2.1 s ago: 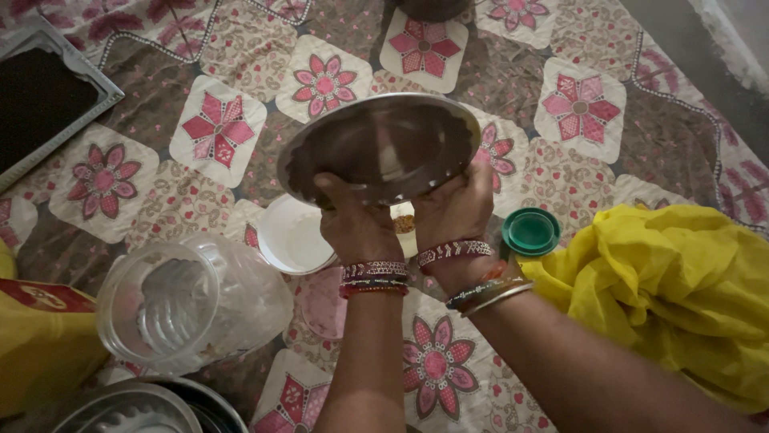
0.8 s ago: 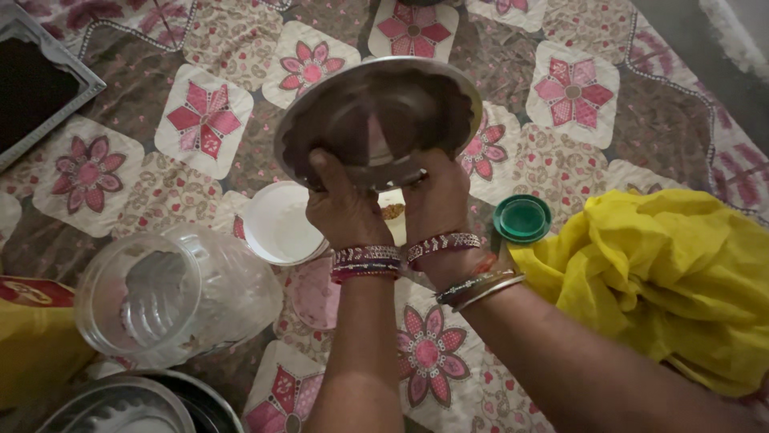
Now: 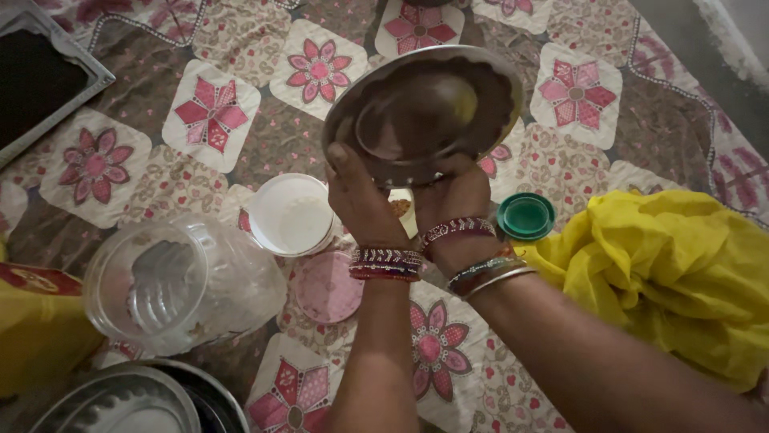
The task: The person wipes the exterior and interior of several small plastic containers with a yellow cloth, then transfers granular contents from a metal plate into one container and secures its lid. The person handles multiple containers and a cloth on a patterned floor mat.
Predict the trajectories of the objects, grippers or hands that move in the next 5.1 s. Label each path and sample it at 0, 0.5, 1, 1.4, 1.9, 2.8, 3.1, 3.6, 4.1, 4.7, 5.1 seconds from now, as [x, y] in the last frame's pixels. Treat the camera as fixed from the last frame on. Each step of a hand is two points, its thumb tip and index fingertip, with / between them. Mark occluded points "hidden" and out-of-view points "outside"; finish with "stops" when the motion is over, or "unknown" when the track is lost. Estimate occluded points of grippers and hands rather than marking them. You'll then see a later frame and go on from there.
round steel plate: [423, 117] [427, 110] [429, 109] [449, 109] [404, 105] [347, 137] [182, 210] [153, 410] [173, 402] stops
small cream plastic bottle: [401, 212] [401, 212] [401, 212] [401, 212] [401, 212] [401, 212] [401, 212] [379, 209] [396, 223] [420, 224] [435, 206]
green plastic lid: [525, 216] [525, 216] [525, 216] [525, 216] [525, 216] [525, 216] [525, 216] [525, 216] [525, 216] [519, 212] [484, 177]
left hand: [330, 151]/[354, 129] [322, 143]/[357, 132] [319, 148]/[359, 138] [374, 149]/[353, 127] [348, 155]/[359, 152] [300, 190]/[303, 183] [201, 281]/[207, 266] [240, 316]/[211, 306] [388, 302]/[315, 265] [443, 234]/[412, 192] [459, 233]/[425, 177]
right hand: [438, 156]/[435, 143] [437, 159]/[432, 145] [435, 157]/[432, 145] [432, 152]/[430, 140] [422, 175]/[425, 164] [409, 166]/[407, 137] [365, 166]/[358, 159] [369, 224]/[371, 183] [388, 231]/[391, 192] [505, 220]/[529, 185] [491, 169]/[501, 150]

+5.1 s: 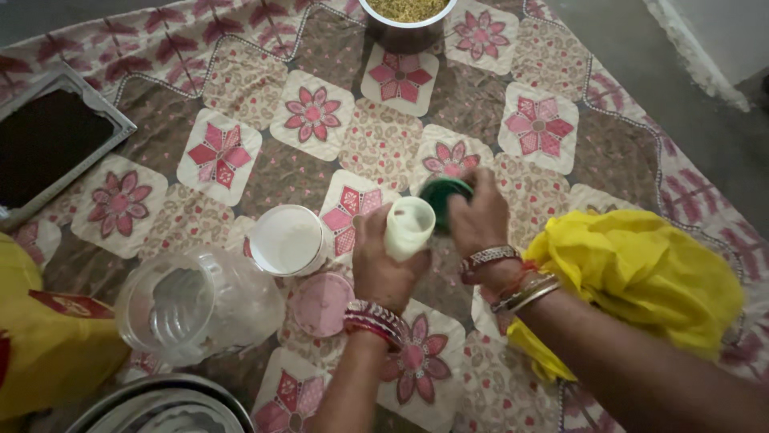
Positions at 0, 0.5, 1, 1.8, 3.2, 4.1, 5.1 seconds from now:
small cream plastic bottle: [407, 229] [345, 232] [308, 233] [281, 238] [239, 204] hidden hidden
green plastic lid: [445, 202] [341, 208] [279, 207] [239, 224] [157, 186] [102, 233] outside
left hand: [425, 251]/[393, 204] [382, 241]/[353, 192] [351, 244]/[306, 199] [333, 232]/[290, 184] [284, 185]/[240, 153] [246, 226]/[191, 179] [29, 225]/[8, 200]
right hand: [454, 195]/[462, 177] [346, 236]/[328, 178] [282, 255]/[305, 164] [245, 243]/[255, 157] [170, 188]/[178, 89] [150, 269]/[133, 150] outside

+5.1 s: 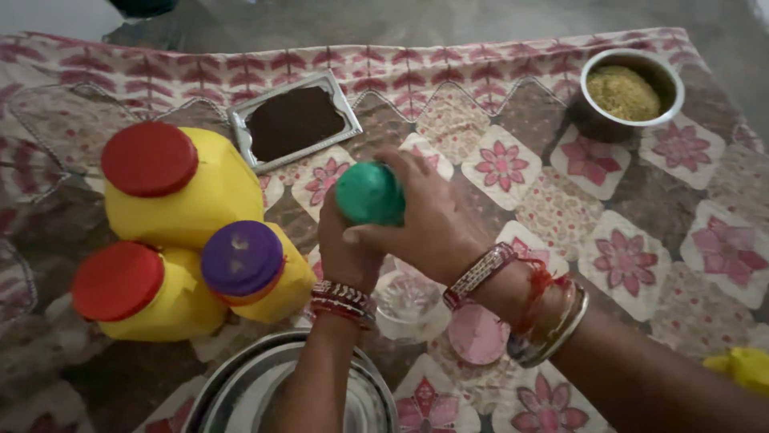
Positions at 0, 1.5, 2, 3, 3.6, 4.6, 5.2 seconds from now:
green plastic lid: [369, 195] [295, 205] [287, 214] [282, 202] stops
rectangular silver tray of dark granules: [294, 120] [294, 120] [294, 120] [294, 120] [294, 120] [300, 126] [367, 155]
left hand: [382, 203]/[365, 179] [291, 261]/[273, 235] [296, 264]/[279, 244] [389, 218]/[381, 192] [393, 194]/[373, 183] [375, 163]/[345, 145] [451, 183]/[421, 170]
right hand: [356, 238]/[379, 156] [286, 225]/[303, 182] [298, 221]/[306, 185] [402, 211]/[394, 195] [505, 241]/[486, 226] [493, 280]/[475, 251] [480, 267]/[471, 244]

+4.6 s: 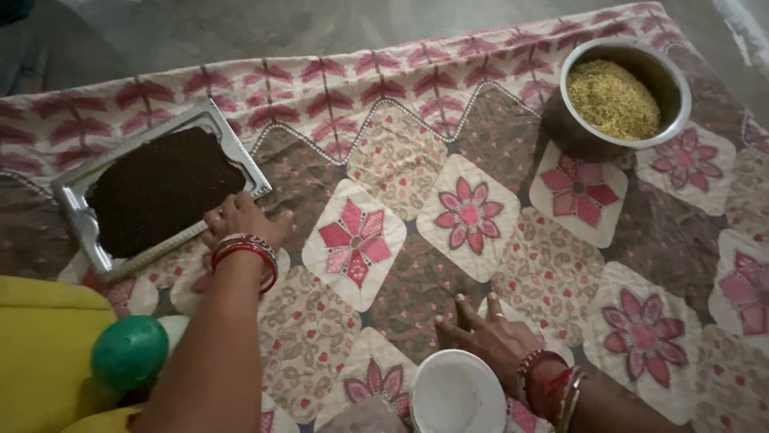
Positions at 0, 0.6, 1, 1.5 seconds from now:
rectangular silver tray of dark granules: [161, 189] [267, 222] [331, 235] [425, 268]
left hand: [290, 218]/[244, 197] [394, 233]/[354, 216] [448, 261]/[404, 242] [515, 320]/[487, 298]
right hand: [466, 362]/[437, 321] [447, 350]/[432, 315] [487, 339]/[449, 319] [559, 320]/[537, 313]

